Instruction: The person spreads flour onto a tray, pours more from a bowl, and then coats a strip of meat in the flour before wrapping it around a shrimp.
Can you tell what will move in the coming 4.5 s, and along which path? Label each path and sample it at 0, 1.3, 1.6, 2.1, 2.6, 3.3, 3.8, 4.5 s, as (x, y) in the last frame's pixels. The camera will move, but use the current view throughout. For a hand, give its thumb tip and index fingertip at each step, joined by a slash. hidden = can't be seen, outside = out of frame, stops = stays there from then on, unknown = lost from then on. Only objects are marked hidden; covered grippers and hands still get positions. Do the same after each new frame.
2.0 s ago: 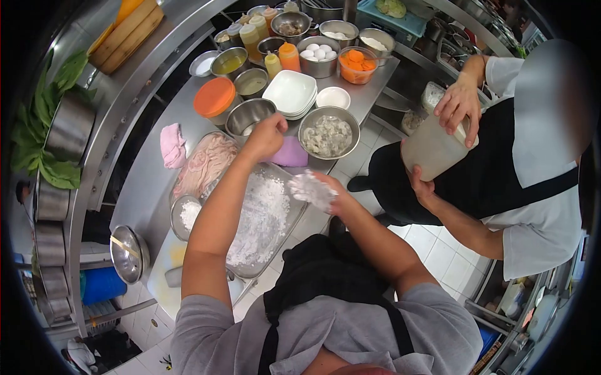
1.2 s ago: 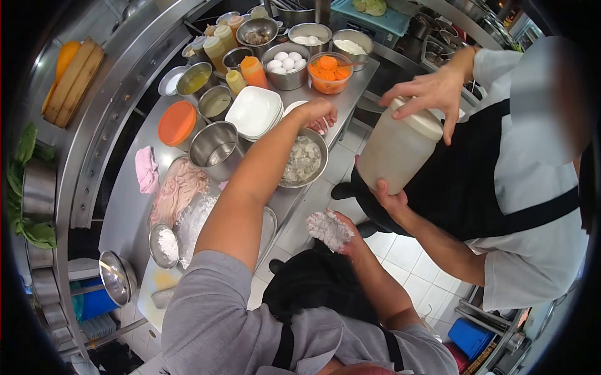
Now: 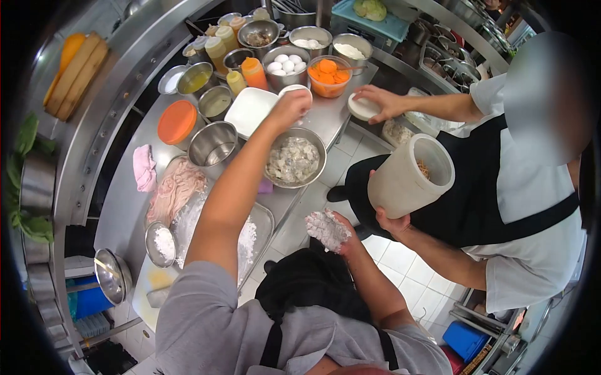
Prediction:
left hand: (308, 104)/(308, 109) (194, 295)/(192, 284) (200, 285)/(199, 275) (285, 195)/(297, 188) (319, 122)/(326, 120) (204, 282)/(206, 269) (203, 288)/(204, 276) (225, 279)/(223, 265)
right hand: (330, 210)/(315, 214) (231, 235)/(217, 242) (244, 227)/(227, 234) (322, 224)/(300, 227) (370, 235)/(355, 234) (298, 243)/(283, 247) (297, 248)/(280, 252) (319, 244)/(302, 246)

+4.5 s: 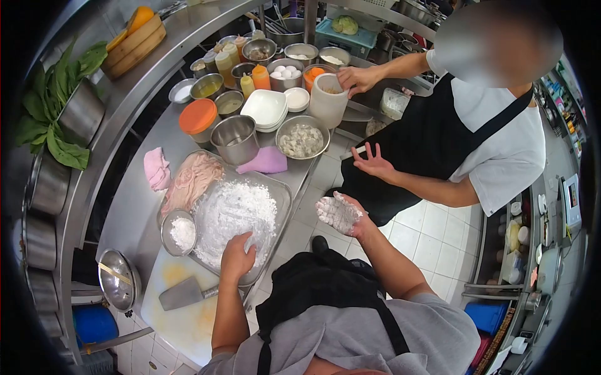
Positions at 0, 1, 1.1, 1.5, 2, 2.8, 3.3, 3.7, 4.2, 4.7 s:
left hand: (254, 247)/(250, 234) (250, 246)/(241, 238) (252, 234)/(247, 225) (360, 139)/(362, 140) (356, 115)/(351, 114) (211, 261)/(211, 242) (198, 292)/(210, 280) (205, 284)/(217, 274) (202, 237)/(203, 234) (186, 182)/(185, 177)
right hand: (338, 193)/(324, 198) (291, 191)/(274, 200) (306, 180)/(290, 187) (371, 189)/(358, 192) (374, 179)/(364, 182) (381, 127)/(362, 120) (347, 164)/(322, 160) (240, 226)/(237, 212) (238, 228)/(228, 211) (238, 228)/(228, 211)

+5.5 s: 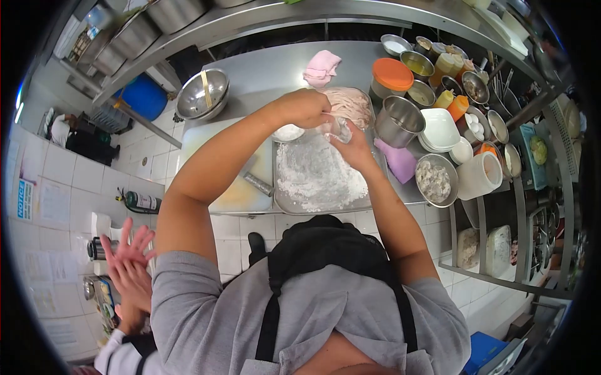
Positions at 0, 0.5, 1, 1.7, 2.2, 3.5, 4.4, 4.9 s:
thin pink meat strip: (329, 118) (327, 150) (336, 157) (339, 159) (339, 159) (335, 169) (343, 168) (342, 169)
left hand: (327, 119)/(320, 116) (312, 154)/(314, 153) (322, 153)/(335, 140) (332, 159)/(339, 145) (337, 152)/(337, 134) (338, 196)/(342, 183) (335, 154)/(341, 147) (337, 152)/(341, 145)
right hand: (330, 137)/(346, 117) (346, 150)/(354, 134) (347, 180)/(345, 171) (347, 191)/(347, 187) (347, 199)/(348, 198) (335, 221)/(345, 208) (346, 160)/(353, 154) (345, 160)/(352, 157)

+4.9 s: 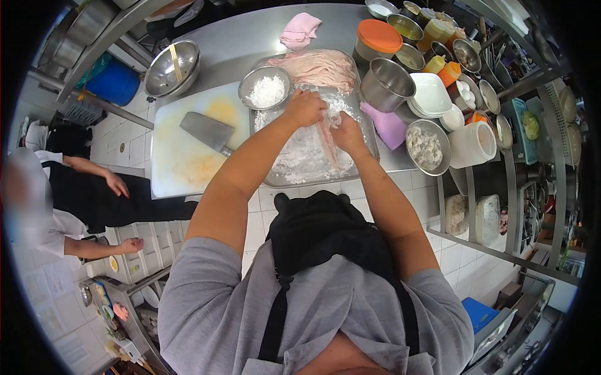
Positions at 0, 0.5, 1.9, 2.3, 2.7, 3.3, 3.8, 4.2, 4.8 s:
thin pink meat strip: (327, 136) (318, 123) (327, 127) (327, 127) (327, 127) (325, 128) (327, 129) (325, 126) (322, 126)
peeled raw shrimp: hidden hidden hidden hidden (435, 137) (348, 142) (340, 159) (334, 154) (332, 150)
left hand: (320, 118)/(325, 110) (308, 140)/(327, 130) (332, 175)/(336, 160) (328, 176)/(336, 167) (334, 175)/(337, 165) (334, 170)/(334, 166) (335, 166)/(334, 161) (331, 159)/(328, 157) (331, 163)/(330, 155)
right hand: (330, 127)/(337, 122) (321, 163)/(319, 146) (392, 145)/(399, 135) (415, 145)/(422, 132) (432, 140)/(434, 133) (352, 147)/(352, 136) (343, 166)/(337, 154) (337, 158)/(335, 150) (334, 150)/(334, 141)

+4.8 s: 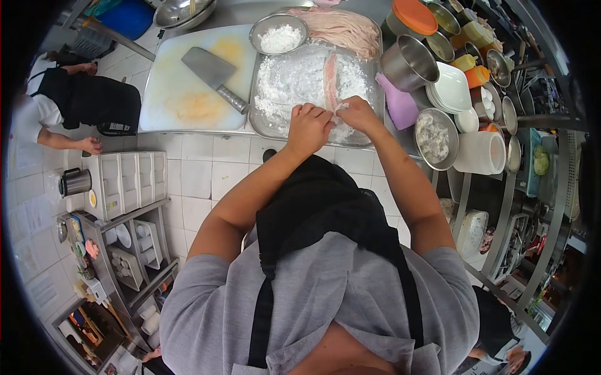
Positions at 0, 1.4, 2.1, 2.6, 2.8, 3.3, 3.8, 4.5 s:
thin pink meat strip: (331, 84) (330, 74) (330, 69) (330, 67) (330, 66) (331, 62) (332, 66) (333, 61)
peeled raw shrimp: (335, 112) (332, 101) (331, 91) hidden hidden hidden hidden hidden
left hand: (331, 125)/(332, 116) (327, 111)/(331, 96) (326, 100)/(330, 91) (328, 94)/(332, 82) (327, 87)/(330, 77) (328, 86)/(332, 73) (327, 72)/(329, 62) (327, 65)/(331, 55)
right hand: (337, 113)/(340, 104) (340, 112)/(338, 99) (339, 106)/(336, 90) (338, 88)/(339, 81) (339, 94)/(338, 78) (337, 78)/(334, 71) (339, 79)/(336, 62) (338, 72)/(338, 56)

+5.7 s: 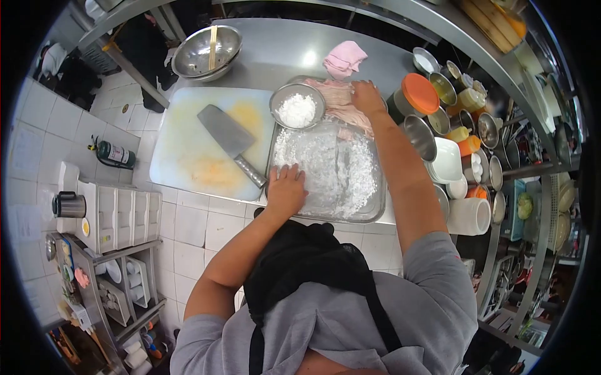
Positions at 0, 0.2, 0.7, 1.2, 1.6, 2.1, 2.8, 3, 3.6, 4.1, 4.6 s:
thin pink meat strip: hidden hidden hidden (346, 78) (380, 74) (379, 101) (412, 108) (429, 128) (379, 159) (332, 169) (335, 168)
thin pink meat strip: hidden hidden hidden hidden hidden (368, 142) (361, 96) (346, 101) (361, 110) stops
right hand: (355, 93)/(354, 89) (355, 88)/(353, 84) (343, 87)/(341, 80) (345, 76)/(349, 72) (385, 64)/(391, 59) (393, 81)/(387, 77) (433, 102)/(424, 95) (454, 116)/(446, 104) (386, 157)/(393, 148) (344, 196)/(340, 195) (351, 200)/(359, 203)

